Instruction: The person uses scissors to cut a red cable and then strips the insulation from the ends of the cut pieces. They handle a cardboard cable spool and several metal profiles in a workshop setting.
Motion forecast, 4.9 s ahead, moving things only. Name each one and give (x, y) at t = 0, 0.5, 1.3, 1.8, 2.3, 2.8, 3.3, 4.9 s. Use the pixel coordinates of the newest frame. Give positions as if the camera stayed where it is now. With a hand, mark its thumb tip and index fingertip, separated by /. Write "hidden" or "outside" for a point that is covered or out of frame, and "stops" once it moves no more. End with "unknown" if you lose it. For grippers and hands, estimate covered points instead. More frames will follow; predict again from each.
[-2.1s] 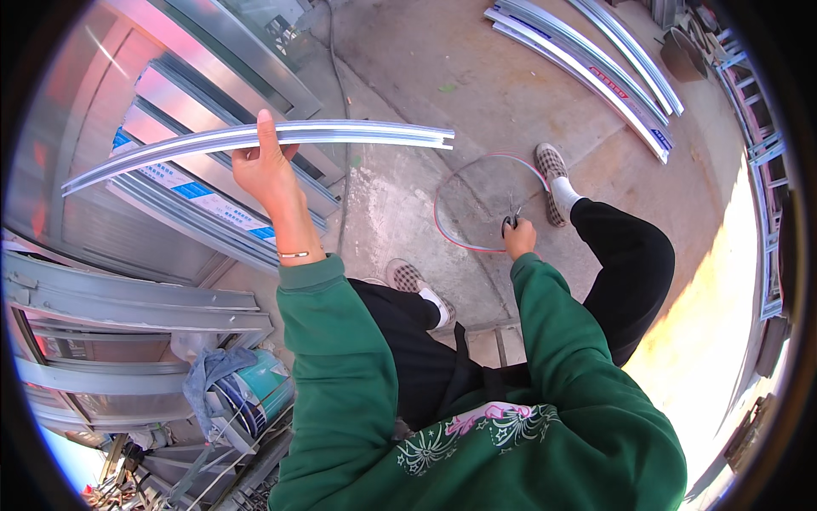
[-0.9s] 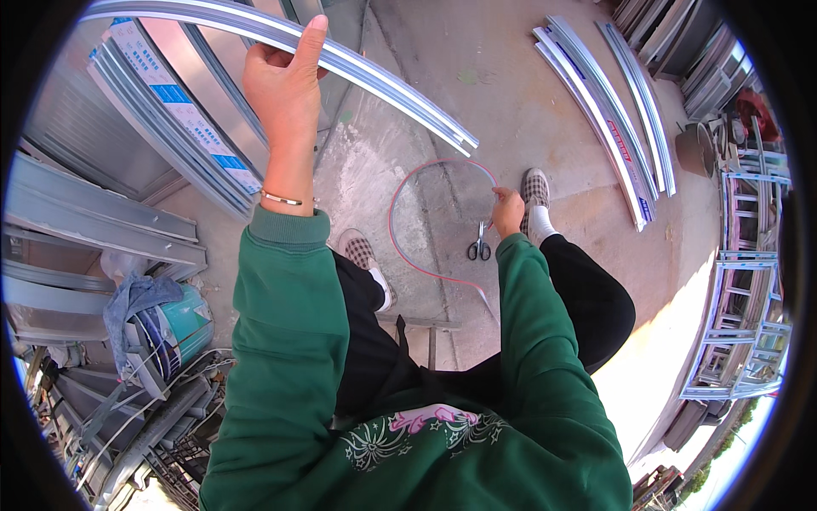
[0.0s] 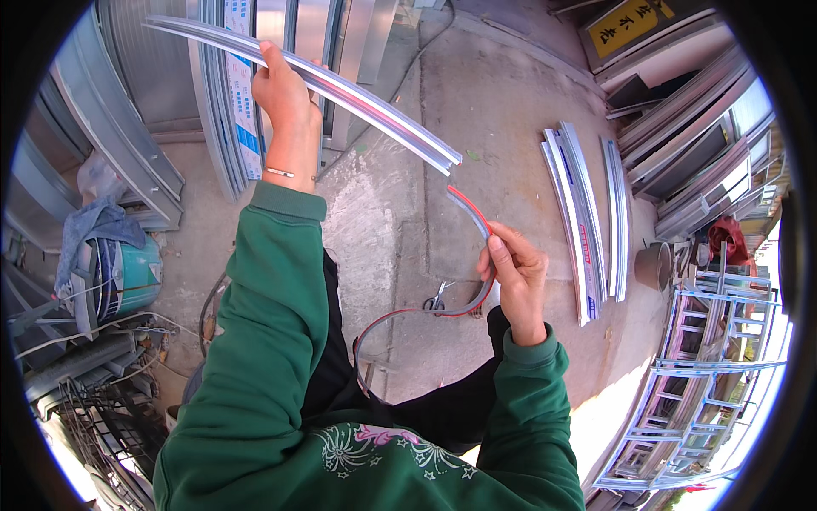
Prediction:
long silver aluminium profile: (313, 78) (318, 78) (318, 75) (327, 72) (302, 66) (319, 66) (334, 73) (299, 44)
red and grey cable strip: (466, 310) (463, 324) (462, 330) (463, 332) (466, 316) (460, 315) (459, 319) (480, 306)
left hand: (264, 43)/(287, 54) (270, 41)/(294, 54) (270, 43)/(297, 54) (288, 37)/(311, 52) (266, 35)/(282, 44) (288, 35)/(303, 47) (305, 38)/(320, 52) (319, 44)/(326, 49)
right hand: (491, 239)/(480, 224) (492, 230)/(481, 217) (488, 232)/(479, 221) (480, 222)/(468, 218) (475, 230)/(462, 230) (475, 229)/(459, 229) (466, 228)/(453, 226) (483, 233)/(471, 233)

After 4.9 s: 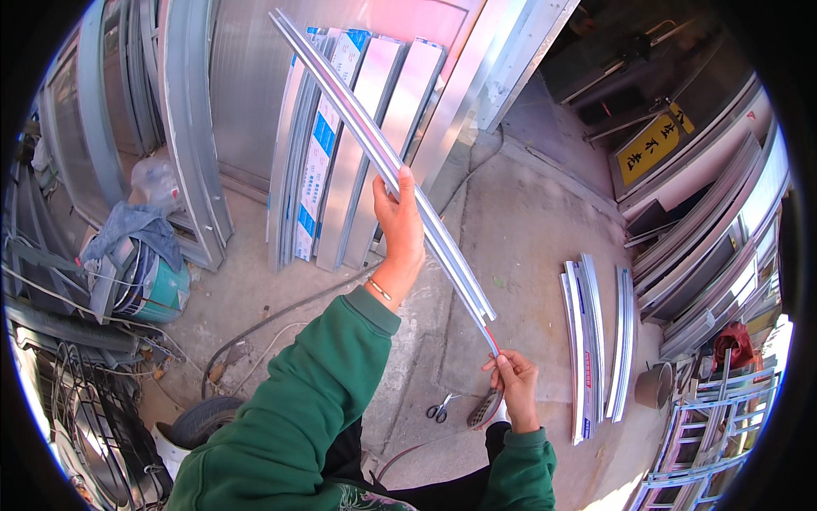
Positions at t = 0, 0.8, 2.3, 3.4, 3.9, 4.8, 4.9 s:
long silver aluminium profile: (387, 162) (397, 162) (372, 192) (390, 177) (401, 182) (510, 299) (511, 302)
black-handled scissors: (440, 409) (440, 409) (435, 410) (439, 352) (475, 351) (512, 341) (513, 343)
red and grey cable strip: (485, 415) (480, 417) (464, 379) (490, 380) (488, 402) (483, 443) (483, 443)
left hand: (405, 170)/(406, 173) (419, 177)/(416, 174) (381, 148)/(379, 156) (397, 161)/(386, 158) (403, 162)/(392, 160) (510, 246)/(515, 265) (511, 247)/(516, 267)
right hand: (499, 355)/(489, 354) (492, 352)/(483, 353) (431, 413)/(439, 416) (451, 346)/(419, 349) (487, 350)/(455, 345) (491, 348)/(491, 349) (493, 350)/(493, 351)

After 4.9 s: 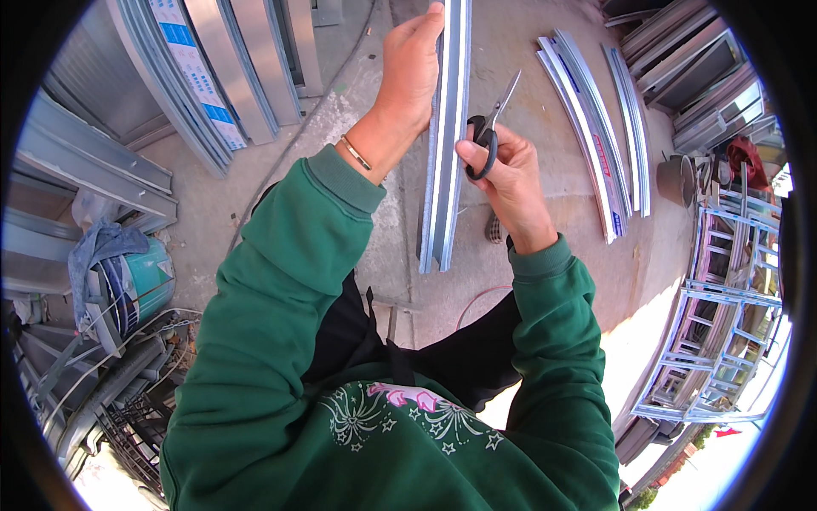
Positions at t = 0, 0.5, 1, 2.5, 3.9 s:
long silver aluminium profile: (452, 70) (455, 69) (438, 30) (158, 61) (211, 35)
black-handled scissors: (488, 129) (491, 123) (489, 129) (496, 126) (456, 90)
left hand: (430, 9)/(452, 33) (435, 4)/(462, 34) (440, 6)/(474, 35) (199, 89)/(180, 96) (460, 89)/(464, 92)
right hand: (458, 145)/(461, 146) (461, 136)/(462, 142) (456, 149)/(459, 146) (475, 138)/(477, 141) (450, 107)/(449, 109)

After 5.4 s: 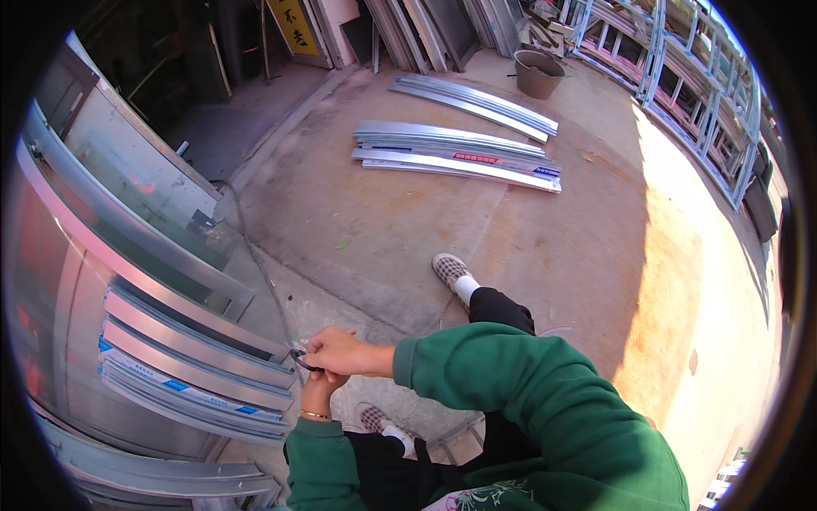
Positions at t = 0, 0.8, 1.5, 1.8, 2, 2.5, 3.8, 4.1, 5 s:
black-handled scissors: (300, 356) (295, 357) (288, 355) (285, 318) (291, 317) (313, 329) hidden hidden (410, 389)
red and grey cable strip: (557, 330) (557, 330) (557, 330) (557, 330) (557, 330) (557, 330) (557, 330) (557, 330) (669, 347)
red cardboard cable spool: hidden (642, 432) (642, 432) (642, 432) (642, 432) (642, 432) (620, 449) (619, 449) (741, 216)
left hand: (336, 351)/(330, 339) (332, 354)/(324, 343) (324, 355)/(316, 345) (294, 319)/(296, 312) (271, 311)/(288, 299) (309, 314)/(319, 314) (372, 375)/(372, 376) (368, 380)/(368, 383) (364, 354)/(368, 337)
right hand: (302, 360)/(314, 370) (296, 359)/(313, 372) (292, 357)/(310, 368) (293, 325)/(302, 337) (298, 325)/(306, 335) (335, 316)/(340, 306) (575, 448)/(600, 456) (577, 448)/(602, 455) (728, 212)/(723, 175)

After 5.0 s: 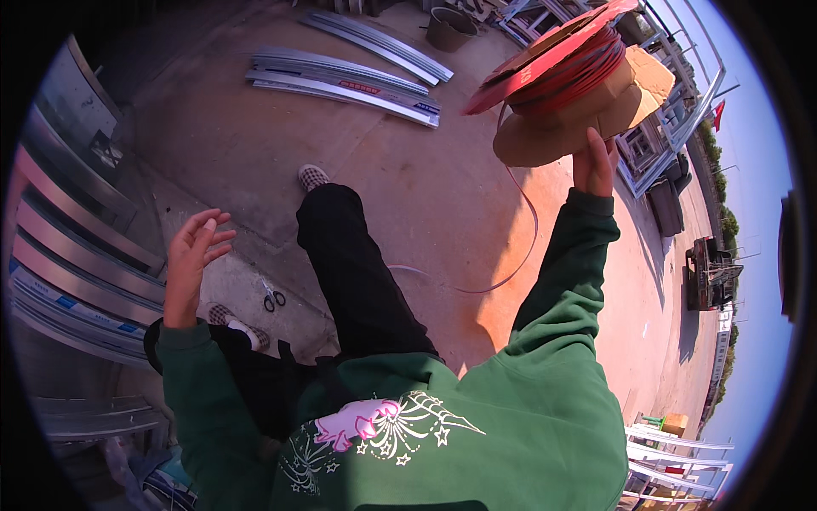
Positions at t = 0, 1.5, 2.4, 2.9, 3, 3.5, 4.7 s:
red and grey cable strip: (526, 255) hidden (276, 188) (259, 176) (199, 162) hidden (203, 205)
red cardboard cable spool: (568, 83) (175, 149) (176, 105) (181, 123) (180, 123) (185, 138) (152, 122)
left hand: (210, 218)/(218, 211) (170, 197)/(162, 185) (185, 193)/(185, 185) (181, 201)/(182, 200) (176, 203)/(177, 201) (165, 191)/(157, 181) (150, 189)/(159, 178)
right hand: (592, 133)/(593, 107) (317, 23)/(284, 34) (283, 36)/(274, 37) (316, 22)/(295, 26) (320, 20)/(299, 23) (327, 21)/(304, 25) (243, 59)/(240, 55)

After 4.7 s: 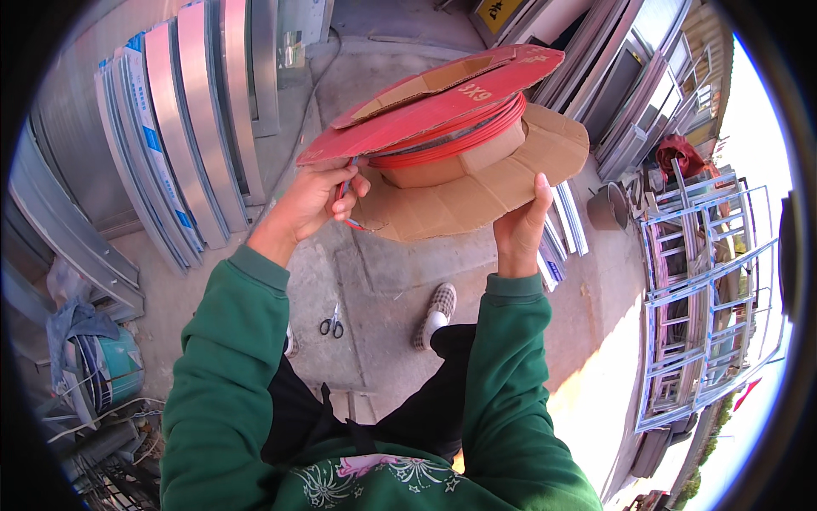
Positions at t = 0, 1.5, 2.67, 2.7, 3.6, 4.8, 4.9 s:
red and grey cable strip: (345, 198) (433, 191) (371, 225) (371, 222) (379, 188) (434, 340) (443, 336)
red cardboard cable spool: (447, 141) (349, 97) (381, 195) (380, 196) (356, 220) (402, 230) (388, 224)
left hand: (356, 171)/(368, 167) (328, 149)/(331, 137) (376, 231)/(361, 227) (377, 233)/(363, 226) (341, 178)/(343, 174) (284, 207)/(322, 176) (282, 176)/(320, 168)
right hand: (544, 174)/(524, 149) (419, 204)/(424, 193) (388, 180)/(397, 193) (392, 181)/(400, 193) (412, 197)/(412, 208) (506, 190)/(500, 196) (512, 198)/(506, 201)

